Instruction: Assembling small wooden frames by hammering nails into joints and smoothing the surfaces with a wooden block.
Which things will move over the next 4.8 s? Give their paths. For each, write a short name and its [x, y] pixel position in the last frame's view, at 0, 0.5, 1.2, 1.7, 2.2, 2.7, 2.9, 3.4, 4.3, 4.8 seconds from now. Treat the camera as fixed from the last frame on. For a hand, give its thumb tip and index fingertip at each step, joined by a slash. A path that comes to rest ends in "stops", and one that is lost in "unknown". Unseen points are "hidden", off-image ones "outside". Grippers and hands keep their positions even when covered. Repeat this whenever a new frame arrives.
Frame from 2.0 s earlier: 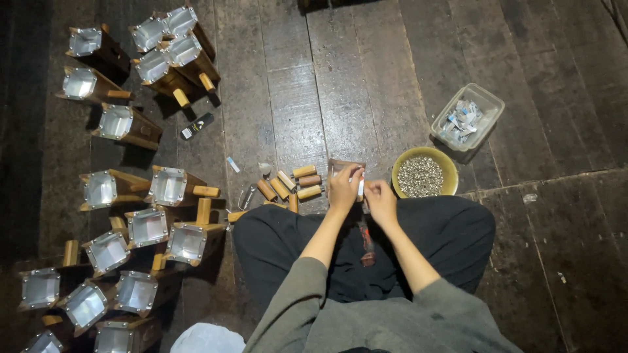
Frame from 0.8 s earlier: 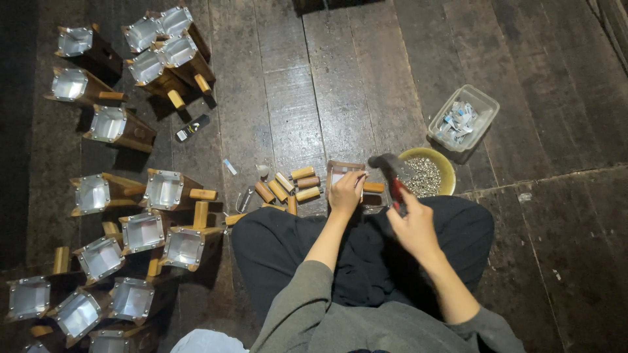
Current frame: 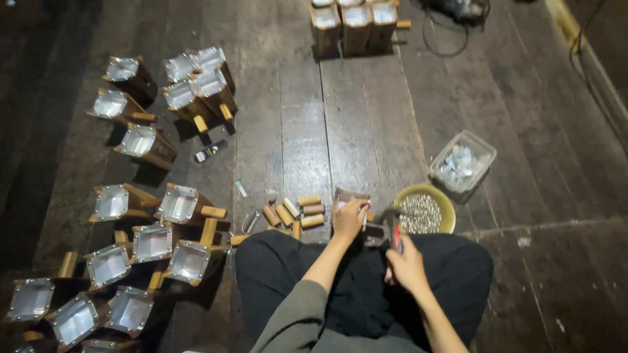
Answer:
red-handled claw hammer: [394, 233] [359, 269] [359, 269] [359, 269] [359, 269] [359, 269] [359, 269] [359, 269] [359, 269] [380, 257]
left hand: [368, 207]/[368, 204] [371, 211]/[359, 192] [365, 208]/[352, 195] [364, 208]/[351, 195] [366, 208]/[354, 198] [369, 207]/[355, 193] stops
right hand: [385, 255]/[390, 239] [373, 250]/[380, 253] [409, 193]/[407, 187] [410, 219]/[412, 218] [393, 205]/[390, 206] [374, 203]/[376, 203] [372, 203]/[374, 203] [374, 200]/[376, 201] [370, 256]/[374, 264] [385, 272]/[384, 263]

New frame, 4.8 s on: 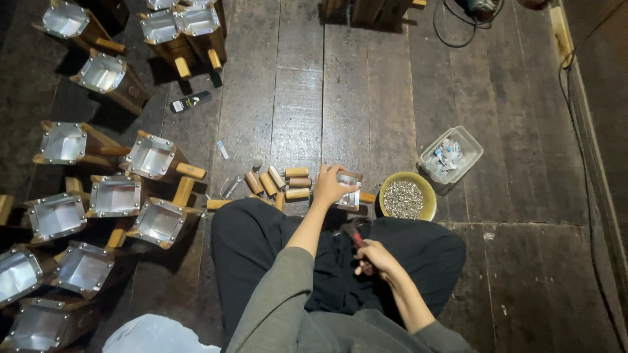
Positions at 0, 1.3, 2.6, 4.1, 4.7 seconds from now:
red-handled claw hammer: [357, 240] [401, 189] [329, 255] stops
wooden frame with metal tray and handle: [347, 191] [345, 190] [358, 205] [351, 201] [357, 202]
left hand: [358, 190]/[345, 174] [353, 198]/[343, 173] [365, 191]/[367, 190] [338, 194]/[314, 181] [351, 239]/[354, 229]
right hand: [360, 256]/[359, 247] [388, 211]/[397, 197] [355, 245]/[363, 232] [364, 248]/[358, 238] [357, 227]/[368, 214]

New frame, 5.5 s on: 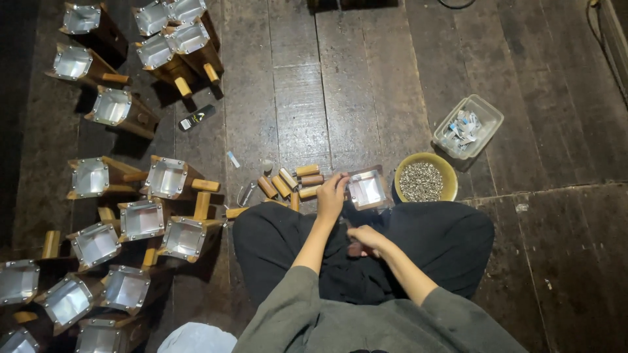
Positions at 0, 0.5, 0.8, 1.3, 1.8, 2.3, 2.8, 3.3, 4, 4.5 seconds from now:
red-handled claw hammer: [354, 243] [386, 239] [384, 197] [371, 186] [382, 214] [344, 243] stops
left hand: [347, 178]/[347, 176] [348, 178]/[347, 176] [350, 181]/[350, 178] [348, 184]/[350, 178] [348, 184]/[351, 177] [352, 182]/[352, 175] [348, 179]/[351, 179] [340, 182]/[350, 180] [353, 200]/[332, 200] [354, 208]/[339, 180]
right hand: [348, 237]/[353, 240] [388, 254]/[385, 242] [385, 226]/[388, 202] [374, 215]/[374, 187] [379, 237]/[379, 221] [380, 228]/[387, 237] [415, 195]/[415, 197] [423, 180]/[423, 177] [355, 177]/[355, 177] [354, 179]/[356, 180]

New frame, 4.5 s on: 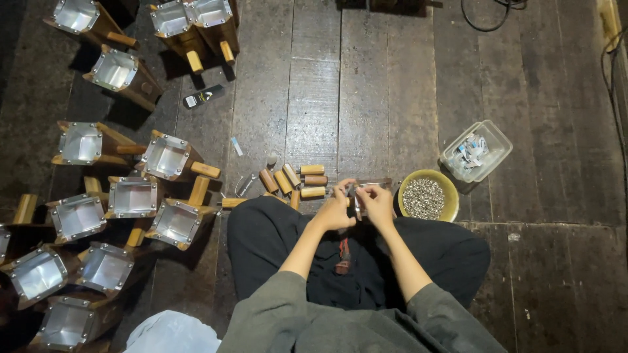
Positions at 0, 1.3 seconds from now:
red-handled claw hammer: [343, 253] [364, 256]
right hand: [358, 189]/[360, 191] [372, 275]/[367, 264]

